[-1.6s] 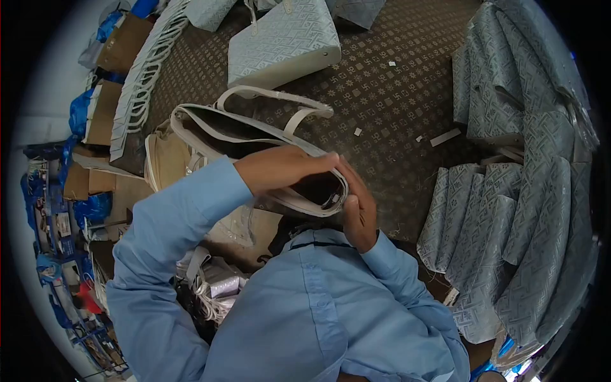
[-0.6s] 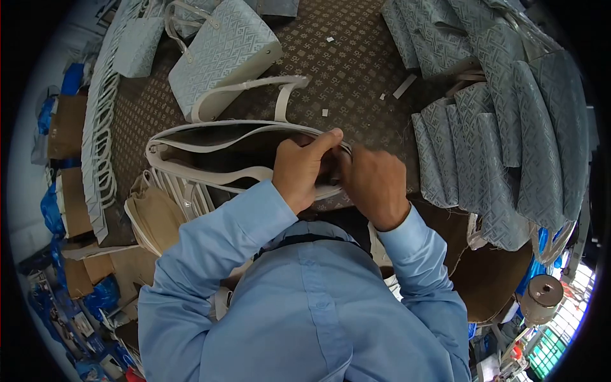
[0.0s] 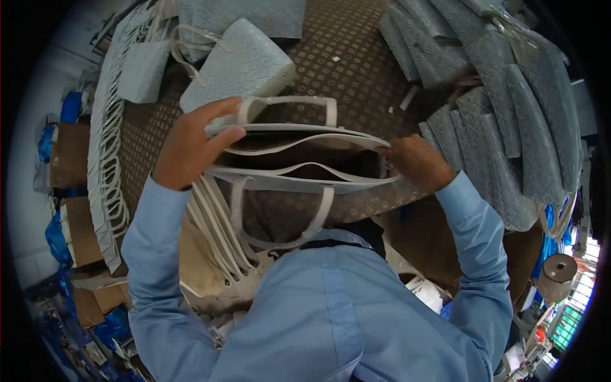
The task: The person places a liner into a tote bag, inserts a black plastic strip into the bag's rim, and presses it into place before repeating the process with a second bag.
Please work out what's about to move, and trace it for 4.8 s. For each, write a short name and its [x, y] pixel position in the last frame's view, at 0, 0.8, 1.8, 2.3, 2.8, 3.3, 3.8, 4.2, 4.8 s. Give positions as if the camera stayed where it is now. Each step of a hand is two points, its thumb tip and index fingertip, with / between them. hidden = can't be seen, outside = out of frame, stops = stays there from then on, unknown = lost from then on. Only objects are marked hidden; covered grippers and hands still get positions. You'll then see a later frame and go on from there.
light blue patterned tote bag with liner: [298, 157] [290, 177] [292, 182] [286, 183] [286, 181] [313, 167] [329, 167] [337, 167] [337, 165]
left hand: [241, 130]/[235, 100] [208, 198]/[221, 174] [265, 180]/[258, 164] [262, 165]/[246, 164] [254, 164]/[242, 147] [325, 142]/[309, 135] [363, 132]/[362, 113] [384, 142]/[369, 129] [385, 129]/[363, 127]
right hand: [380, 152]/[394, 159] [386, 147]/[384, 145] [312, 161]/[315, 148] [306, 147]/[318, 142] [307, 148]/[307, 128] [344, 140]/[354, 127] [358, 140]/[379, 129] [385, 141]/[389, 133] [391, 131]/[389, 128]

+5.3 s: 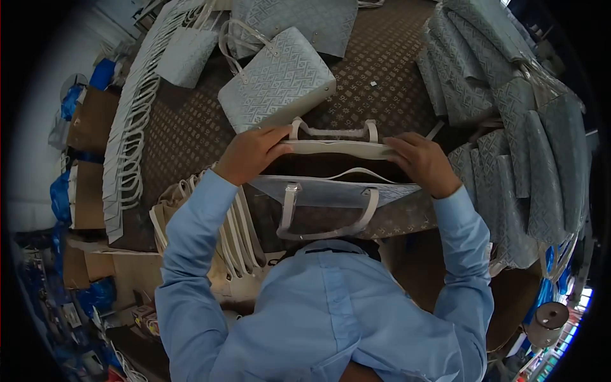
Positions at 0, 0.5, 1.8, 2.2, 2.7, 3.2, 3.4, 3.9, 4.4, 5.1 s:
light blue patterned tote bag with liner: [332, 173] [330, 178] [309, 173] [306, 175] [301, 178] [301, 173] [312, 173] [310, 175] [320, 170] [307, 173]
left hand: [290, 149]/[289, 125] [329, 150]/[328, 140] [296, 143]/[282, 153] [268, 160]/[265, 150] [251, 159]/[249, 149] [241, 151]/[248, 144] [239, 149]/[251, 142] [221, 154]/[241, 143] [289, 175]/[284, 182] [300, 178]/[292, 179]
right hand: [397, 152]/[394, 135] [359, 149]/[360, 137] [313, 160]/[326, 144] [293, 153]/[314, 143] [292, 156]/[313, 147] [294, 151]/[305, 142] [322, 146]/[326, 142] [359, 172]/[359, 162] [350, 171]/[356, 178] [316, 180]/[317, 163]

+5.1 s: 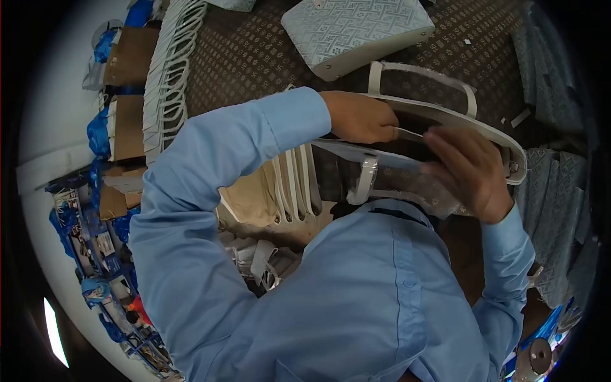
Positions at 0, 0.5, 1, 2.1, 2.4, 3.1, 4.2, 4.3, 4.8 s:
light blue patterned tote bag with liner: [411, 141] [435, 147] [423, 143] [402, 153] [403, 153] [419, 147] [430, 163] [430, 165] [406, 171]
left hand: [399, 143]/[382, 137] [384, 153]/[391, 142] [418, 202]/[445, 160] [390, 190]/[392, 176] [392, 190]/[387, 179] [443, 189]/[436, 178] [436, 208]/[435, 192] [405, 198]/[405, 173] [380, 202]/[387, 183]
right hand: [428, 159]/[433, 137] [448, 193]/[465, 170] [469, 192]/[468, 166] [424, 196]/[414, 173] [426, 193]/[416, 175] [482, 197]/[487, 176] [476, 207]/[469, 187] [470, 205]/[466, 181] [415, 205]/[421, 197]

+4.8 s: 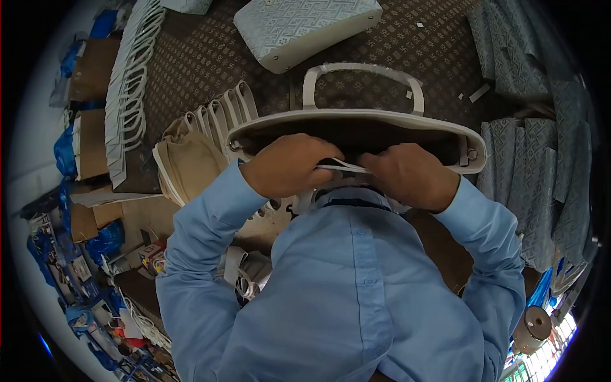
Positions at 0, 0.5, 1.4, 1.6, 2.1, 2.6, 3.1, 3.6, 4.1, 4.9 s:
light blue patterned tote bag with liner: [355, 143] [350, 145] [340, 150] [342, 151] [350, 158] [339, 160] [325, 149] [310, 150] [299, 147] [305, 148]
left hand: [331, 178]/[337, 158] [325, 183]/[317, 169] [275, 188]/[289, 177] [279, 197]/[292, 177] [333, 200]/[338, 187] [342, 199]/[324, 185] [221, 174]/[238, 144] [219, 172]/[230, 144] [210, 182]/[242, 147] [207, 172]/[241, 143]
right hand: [369, 177]/[375, 168] [376, 171]/[378, 167] [376, 185]/[362, 164] [373, 175]/[365, 167] [373, 188]/[373, 184] [366, 204]/[365, 178] [256, 197]/[275, 194] [271, 203]/[275, 195] [239, 207]/[248, 187] [263, 198]/[257, 180]

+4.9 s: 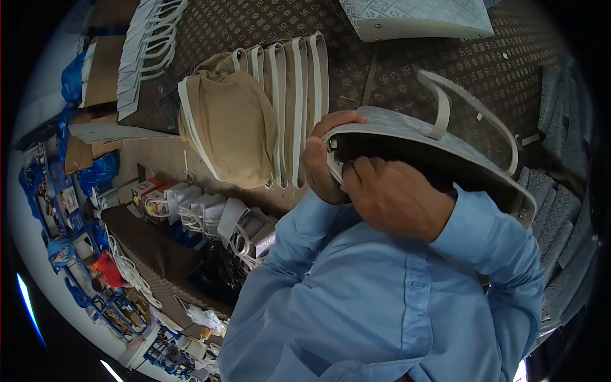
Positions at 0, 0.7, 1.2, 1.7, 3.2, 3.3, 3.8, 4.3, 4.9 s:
light blue patterned tote bag with liner: [430, 158] [470, 188] [464, 183] [499, 202] [455, 180] [458, 180] [440, 183] [476, 182] [460, 105]
left hand: [301, 144]/[348, 117] [352, 170]/[371, 157] [363, 181]/[368, 163] [458, 228]/[460, 195] [427, 213]/[435, 138] [424, 219]/[444, 142] [392, 186]/[402, 159] [465, 167]/[460, 142] [461, 47]/[442, 47]
right hand: [358, 193]/[355, 169] [513, 238]/[522, 226] [508, 232]/[516, 226] [553, 251]/[557, 232] [506, 209]/[530, 172] [490, 219]/[519, 171] [486, 211]/[505, 171] [523, 210]/[538, 181] [453, 167]/[440, 159]

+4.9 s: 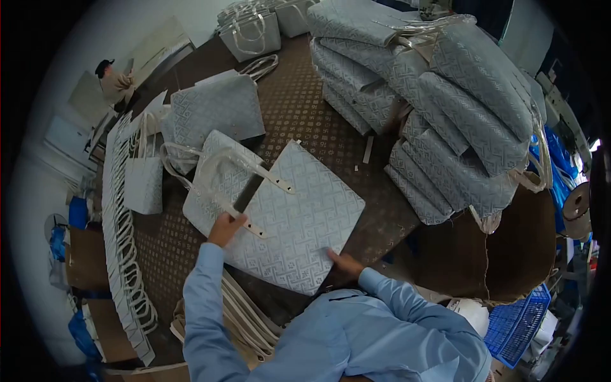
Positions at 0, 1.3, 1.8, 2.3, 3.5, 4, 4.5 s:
light blue patterned tote bag with liner: [294, 220] [359, 24] stops
light blue patterned tote bag: [220, 181] [226, 186] [233, 184] [288, 214] [268, 183] stops
stack of tan liners with white trim: [237, 327] [237, 327] [237, 327] [237, 327] [241, 308] [235, 305] [233, 301]
tan liner with white trim: [197, 336] [197, 336] [197, 336] [197, 336] [222, 338] [206, 333] [208, 325]
left hand: [239, 212]/[237, 221] [190, 209]/[190, 206] [198, 218]/[204, 225] [197, 266]/[212, 246] [241, 379]/[253, 374] [210, 362]/[220, 354] [204, 359]/[212, 354]
right hand: [325, 253]/[325, 255] [415, 20]/[416, 11] [262, 160]/[254, 147] [327, 163]/[314, 166] [218, 249]/[222, 221] [242, 302]/[239, 283] [248, 272]/[248, 261]

